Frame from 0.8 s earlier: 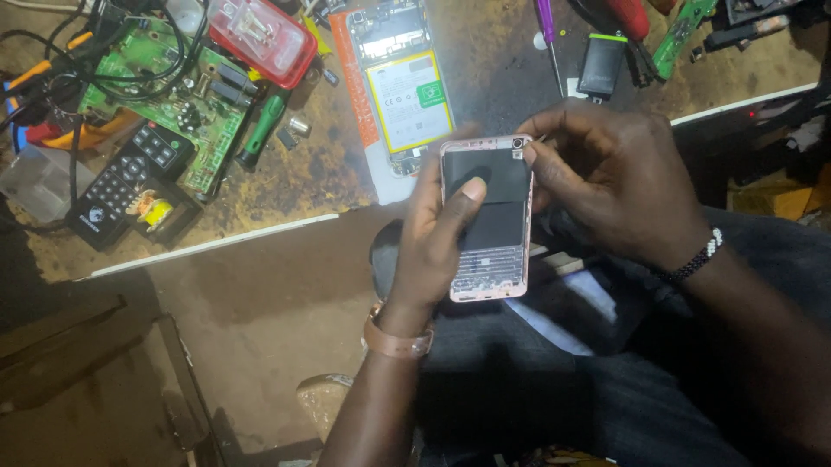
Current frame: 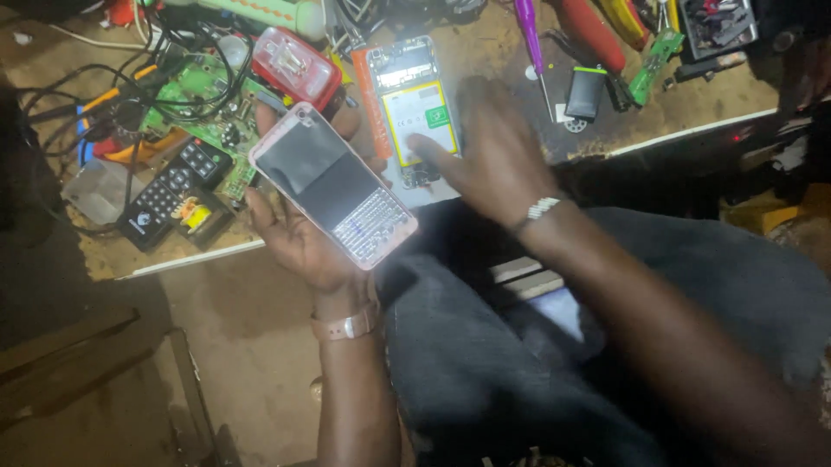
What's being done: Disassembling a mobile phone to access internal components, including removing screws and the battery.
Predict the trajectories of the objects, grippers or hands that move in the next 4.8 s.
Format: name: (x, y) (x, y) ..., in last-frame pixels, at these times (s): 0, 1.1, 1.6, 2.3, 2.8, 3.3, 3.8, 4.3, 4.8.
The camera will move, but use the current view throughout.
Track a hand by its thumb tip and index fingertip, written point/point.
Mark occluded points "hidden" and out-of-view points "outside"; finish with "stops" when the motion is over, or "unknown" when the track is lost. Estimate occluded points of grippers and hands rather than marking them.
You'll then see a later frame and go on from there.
pink phone back cover: (332, 185) (334, 188) (339, 179) (400, 177) (346, 171) (341, 175) (363, 195) (383, 197) (386, 200)
white phone body with battery: (415, 112) (401, 126) (400, 110) (371, 145) (335, 171) (334, 176) (358, 191) (415, 153) (428, 151)
left hand: (249, 188)/(264, 110) (263, 180)/(278, 112) (276, 186)/(286, 130) (391, 202)/(361, 174) (328, 192)/(354, 143) (330, 196)/(352, 145) (332, 190)/(337, 139) (344, 184)/(322, 125) (355, 196)/(325, 122)
right hand: (417, 139)/(462, 121) (397, 80)/(419, 101) (402, 66)/(424, 87) (377, 120)/(406, 128) (337, 177)/(360, 168) (337, 199)/(345, 167) (361, 220)/(349, 163) (426, 148)/(420, 160) (436, 122)/(443, 149)

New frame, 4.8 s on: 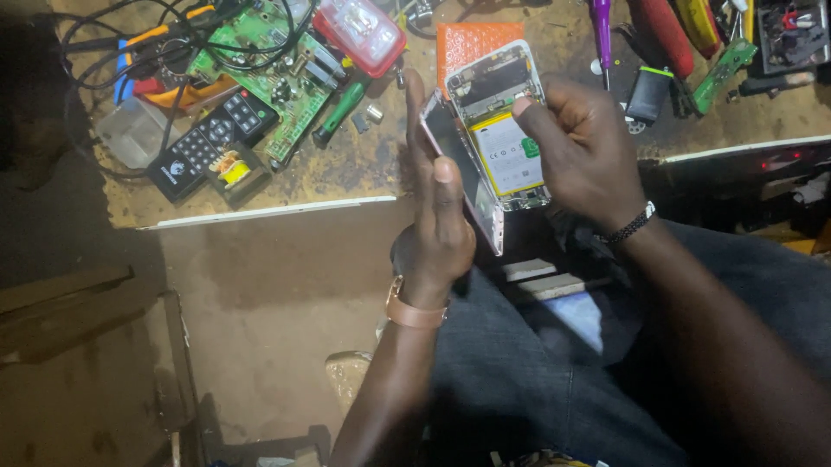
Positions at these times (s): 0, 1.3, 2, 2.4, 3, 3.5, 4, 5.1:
pink phone back cover: (465, 174) (491, 175) (458, 154) (447, 177) (434, 192) (434, 205) (484, 200) (515, 155)
white phone body with battery: (506, 130) (495, 159) (464, 151) (452, 172) (436, 181) (439, 183) (486, 155) (515, 150)
left hand: (441, 164)/(408, 85) (472, 158)/(425, 90) (448, 159)/(416, 91) (414, 163)/(427, 135) (356, 157)/(379, 150) (363, 153)/(389, 116) (448, 147)/(407, 94) (494, 156)/(499, 149)
right hand: (516, 101)/(515, 132) (494, 146)/(476, 158) (474, 188)/(473, 129) (462, 199)/(468, 154) (483, 245)/(481, 180) (489, 260)/(484, 176) (563, 167)/(552, 156) (530, 160)/(534, 152)

